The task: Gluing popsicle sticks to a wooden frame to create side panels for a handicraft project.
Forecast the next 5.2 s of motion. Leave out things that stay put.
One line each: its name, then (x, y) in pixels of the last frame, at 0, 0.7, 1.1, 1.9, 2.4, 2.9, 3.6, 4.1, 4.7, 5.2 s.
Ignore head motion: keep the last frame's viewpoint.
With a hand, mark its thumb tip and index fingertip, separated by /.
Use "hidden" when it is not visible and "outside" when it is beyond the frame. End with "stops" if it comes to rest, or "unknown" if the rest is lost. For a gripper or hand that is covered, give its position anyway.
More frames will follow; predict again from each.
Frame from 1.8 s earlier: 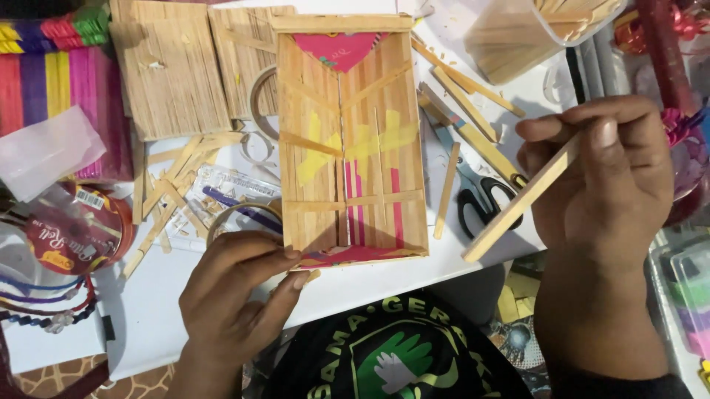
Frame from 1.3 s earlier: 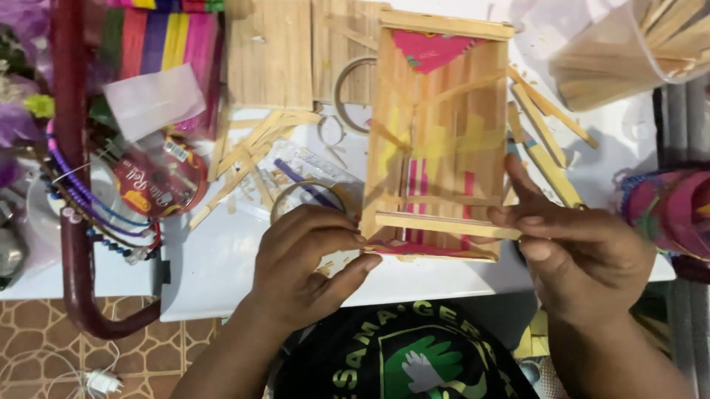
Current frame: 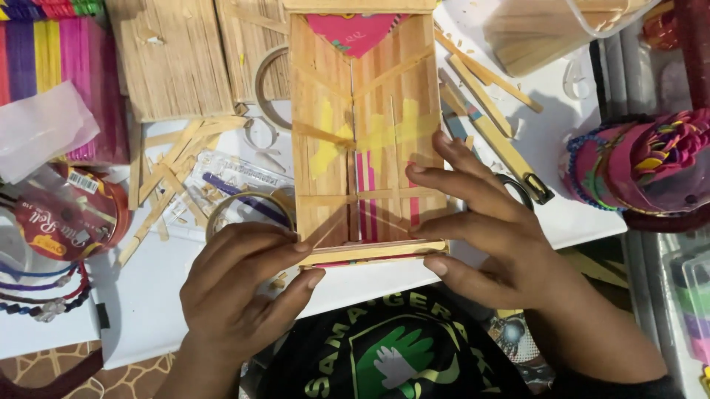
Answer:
plain wooden popsicle stick: (374, 252) (373, 251) (376, 251) (373, 250) (373, 249) (374, 250) (381, 254) (411, 261) (409, 263) (387, 265)
popsicle-stick roof frame with pink ends: (366, 131) (366, 133) (368, 132) (364, 131) (365, 131) (366, 129) (375, 134) (393, 142) (397, 143) (381, 143)
left hand: (320, 268)/(302, 248) (322, 268)/(302, 248) (321, 266)/(301, 246) (322, 269)/(304, 249) (329, 267)/(317, 244) (329, 271)/(317, 244) (337, 276)/(328, 245) (379, 277)/(366, 259) (376, 280)/(365, 262) (351, 279)/(344, 254)
right hand: (429, 259)/(414, 238) (448, 239)/(423, 226) (438, 264)/(434, 229) (429, 265)/(431, 248) (442, 273)/(418, 244) (419, 268)/(411, 250) (413, 266)/(413, 250) (455, 174)/(469, 185) (369, 12)/(389, 29) (406, 284)/(385, 254)

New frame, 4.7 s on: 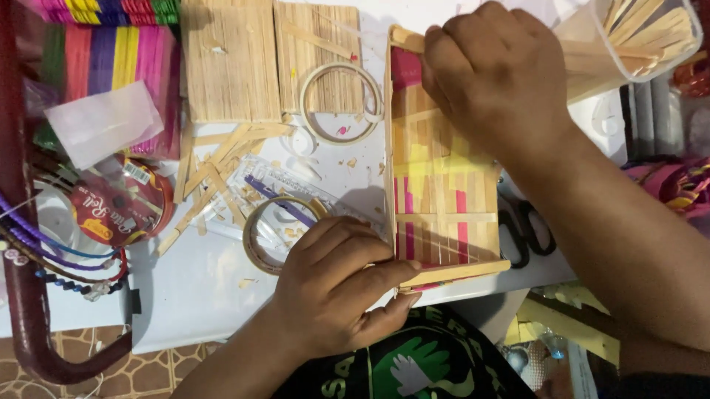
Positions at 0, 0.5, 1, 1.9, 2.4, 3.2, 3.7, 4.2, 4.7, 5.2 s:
plain wooden popsicle stick: (453, 273) (428, 274) (421, 271) (417, 269) (416, 268) (416, 269) (421, 269) (423, 272) (421, 269) (419, 267)
popsicle-stick roof frame with pink ends: (446, 158) (432, 157) (438, 152) (427, 151) (429, 151) (423, 153) (428, 153) (429, 154) stops
left hand: (419, 287)/(409, 268) (392, 284)/(387, 259) (388, 280)/(366, 249) (378, 278)/(369, 248) (378, 276)/(373, 246) (372, 282)/(373, 251) (374, 280)/(377, 249) (372, 284)/(379, 255) (384, 280)/(357, 257) (378, 275)/(353, 261)
right hand: (426, 35)/(444, 52) (444, 294)/(426, 262) (430, 291)/(419, 265) (460, 288)/(457, 255) (483, 278)/(470, 263) (458, 286)/(462, 254) (461, 288)/(464, 256) (460, 288)/(462, 255) (455, 285)/(458, 257) (448, 286)/(457, 262)

